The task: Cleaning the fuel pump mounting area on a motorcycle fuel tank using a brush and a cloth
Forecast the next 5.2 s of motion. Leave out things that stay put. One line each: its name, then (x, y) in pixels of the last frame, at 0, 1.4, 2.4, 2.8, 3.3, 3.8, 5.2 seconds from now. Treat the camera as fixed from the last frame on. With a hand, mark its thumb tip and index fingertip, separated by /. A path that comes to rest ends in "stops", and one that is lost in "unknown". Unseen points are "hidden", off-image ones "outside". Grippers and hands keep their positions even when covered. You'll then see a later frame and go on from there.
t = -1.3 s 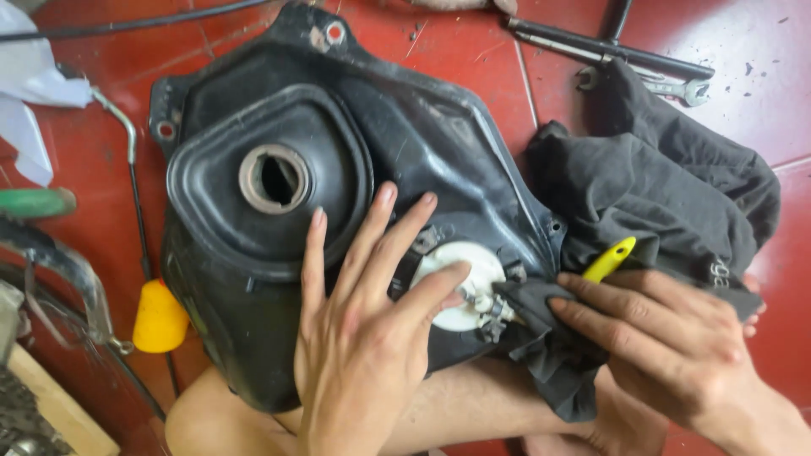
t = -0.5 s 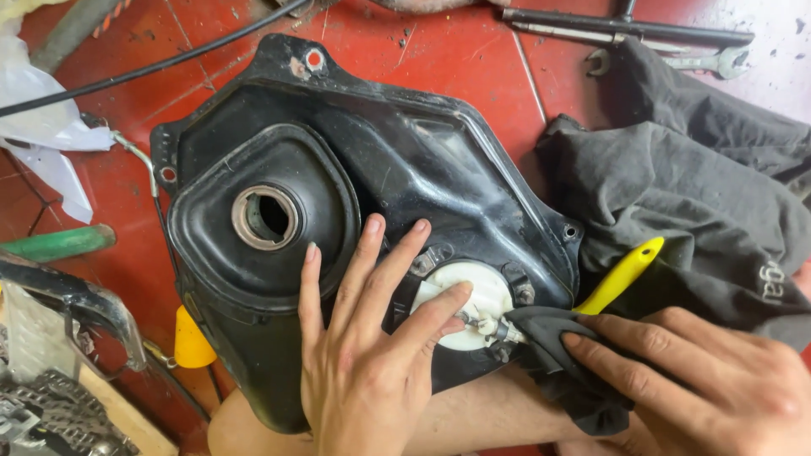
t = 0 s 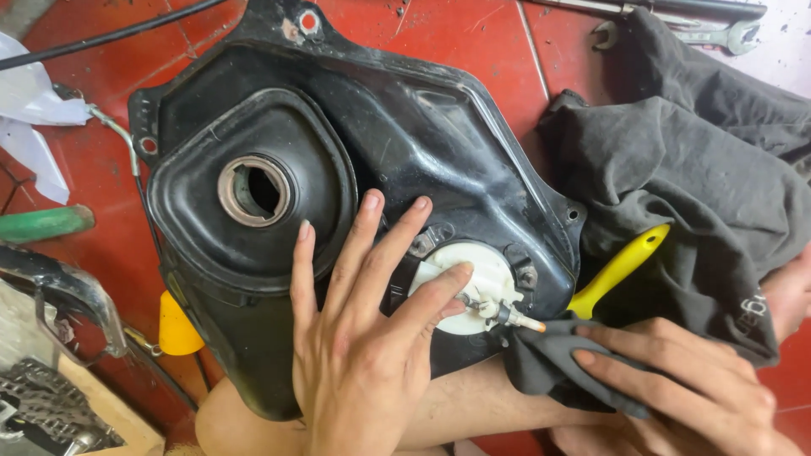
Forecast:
dark gray T-shirt cloth: (678, 203) (669, 213) (659, 210) (659, 210) (639, 195) (630, 180) (639, 193)
left hand: (458, 304)/(468, 271) (454, 310)/(466, 279) (459, 309)/(469, 277) (459, 311)/(470, 278) (462, 303)/(449, 257) (462, 300)/(445, 249) (458, 305)/(441, 255)
right hand: (597, 401)/(578, 351) (592, 403)/(600, 340) (548, 401)/(571, 319) (569, 407)/(570, 307) (562, 388)/(547, 296) (617, 308)/(561, 277) (649, 322)/(601, 285)

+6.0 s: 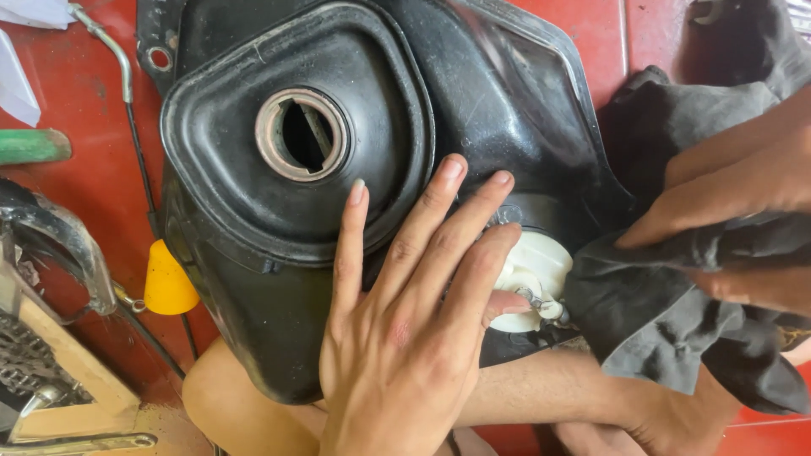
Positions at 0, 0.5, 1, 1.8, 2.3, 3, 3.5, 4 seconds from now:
dark gray T-shirt cloth: (684, 253) (714, 235) (715, 255) (715, 251) (699, 268) (700, 275) (690, 288) (714, 171)
left hand: (518, 291)/(511, 236) (517, 294)/(511, 237) (519, 302)/(513, 245) (525, 309)/(517, 246) (522, 299)/(516, 239) stops
right hand: (709, 280)/(637, 266) (744, 258)/(675, 227) (715, 286)/(647, 272) (742, 273)/(663, 255) (748, 284)/(669, 274) (760, 264)/(694, 271) (752, 293)/(667, 285) (729, 321)/(644, 277)

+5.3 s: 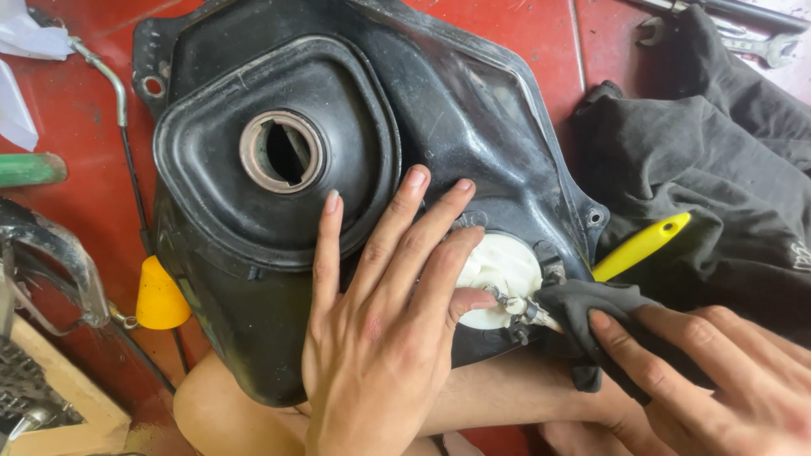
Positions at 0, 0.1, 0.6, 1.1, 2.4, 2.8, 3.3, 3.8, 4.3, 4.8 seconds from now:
black motorcycle fuel tank: (370, 181) (371, 183) (372, 181) (374, 188) (360, 197) (363, 192) (376, 182) (384, 196) stops
dark gray T-shirt cloth: (697, 196) (701, 196) (703, 199) (706, 202) (698, 212) (704, 204) (683, 197) (697, 227) (700, 232) (700, 243)
left hand: (486, 293)/(475, 233) (487, 293)/(476, 233) (482, 292)/(484, 237) (485, 293)/(483, 237) (472, 292)/(491, 242) (471, 292)/(492, 269) (471, 268)/(489, 268) stops
right hand: (576, 396)/(600, 323) (569, 396)/(598, 326) (587, 392)/(600, 324) (643, 334)/(615, 292) (644, 310)/(628, 286) (581, 379)/(583, 323) (596, 322)/(583, 307) (621, 317)/(590, 300) (608, 349)/(602, 326) (615, 358)/(587, 328)

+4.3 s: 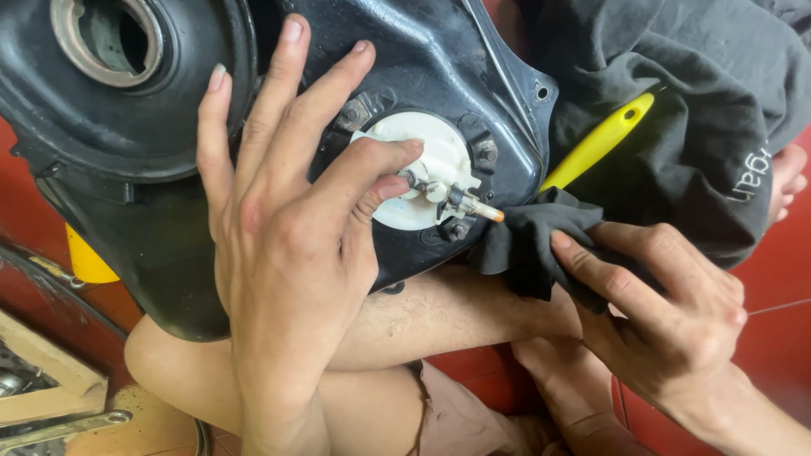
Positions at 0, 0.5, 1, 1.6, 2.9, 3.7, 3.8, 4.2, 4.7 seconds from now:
black motorcycle fuel tank: (266, 82) (268, 89) (265, 90) (253, 90) (198, 125) stops
dark gray T-shirt cloth: (672, 114) (670, 124) (667, 127) (672, 125) (636, 107) (653, 106) (655, 99) (659, 95) (663, 97)
left hand: (404, 165)/(415, 171) (402, 168)/(415, 168) (404, 170)/(416, 169) (405, 168)/(412, 171) (378, 200)/(386, 193) (374, 193)/(380, 196) stops
right hand: (573, 264)/(562, 237) (578, 271)/(545, 239) (547, 313)/(518, 262) (536, 297)/(507, 253) (578, 299)/(527, 256) (566, 303)/(521, 259) (576, 313)/(524, 270) (570, 309)/(525, 267) (584, 316)/(554, 266)

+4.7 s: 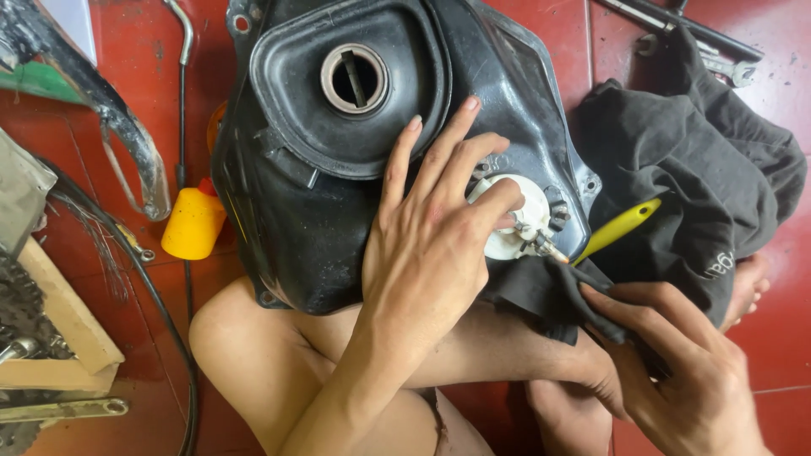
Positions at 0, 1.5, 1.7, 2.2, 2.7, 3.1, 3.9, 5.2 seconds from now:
black motorcycle fuel tank: (390, 142) (374, 130) (371, 149) (381, 166) (372, 162) (375, 165) (383, 173) (391, 154)
dark gray T-shirt cloth: (678, 193) (737, 177) (735, 186) (709, 222) (690, 219) (695, 220) (677, 191) (676, 176)
left hand: (498, 210)/(503, 216) (513, 180)/(550, 106) (489, 129)/(501, 78) (509, 175)/(513, 95) (494, 180)/(497, 170) (495, 185)/(490, 183) (484, 189)/(491, 154) (501, 185)/(496, 183)
right hand: (609, 343)/(593, 297) (576, 300)/(550, 265) (579, 296)/(552, 259) (543, 300)/(525, 259) (533, 293)/(517, 251) (522, 279)/(516, 238) (557, 273)/(549, 228) (554, 287)/(536, 242)

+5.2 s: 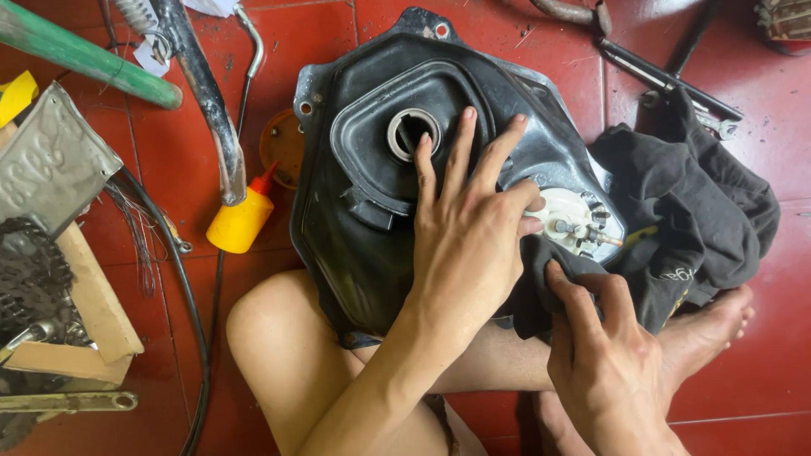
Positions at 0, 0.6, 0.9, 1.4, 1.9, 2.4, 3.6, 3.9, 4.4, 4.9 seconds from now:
black motorcycle fuel tank: (437, 184) (438, 181) (437, 181) (435, 181) (427, 178) (443, 168) (477, 155) stops
dark gray T-shirt cloth: (674, 222) (673, 219) (673, 219) (668, 217) (650, 216) (675, 210) (686, 199) (687, 202) (682, 207) (675, 205)
screwdriver with translucent handle: hidden hidden hidden hidden hidden (563, 371) (531, 356) (580, 360) (623, 373) (592, 372)
right hand: (567, 312)/(553, 270) (556, 315)/(558, 269) (580, 334)/(574, 288) (539, 313)/(554, 278) (540, 301)/(559, 271) (581, 369)/(541, 312) (501, 348)/(507, 324) (542, 351)/(547, 345) (569, 345)/(600, 362) (544, 345)/(561, 360)

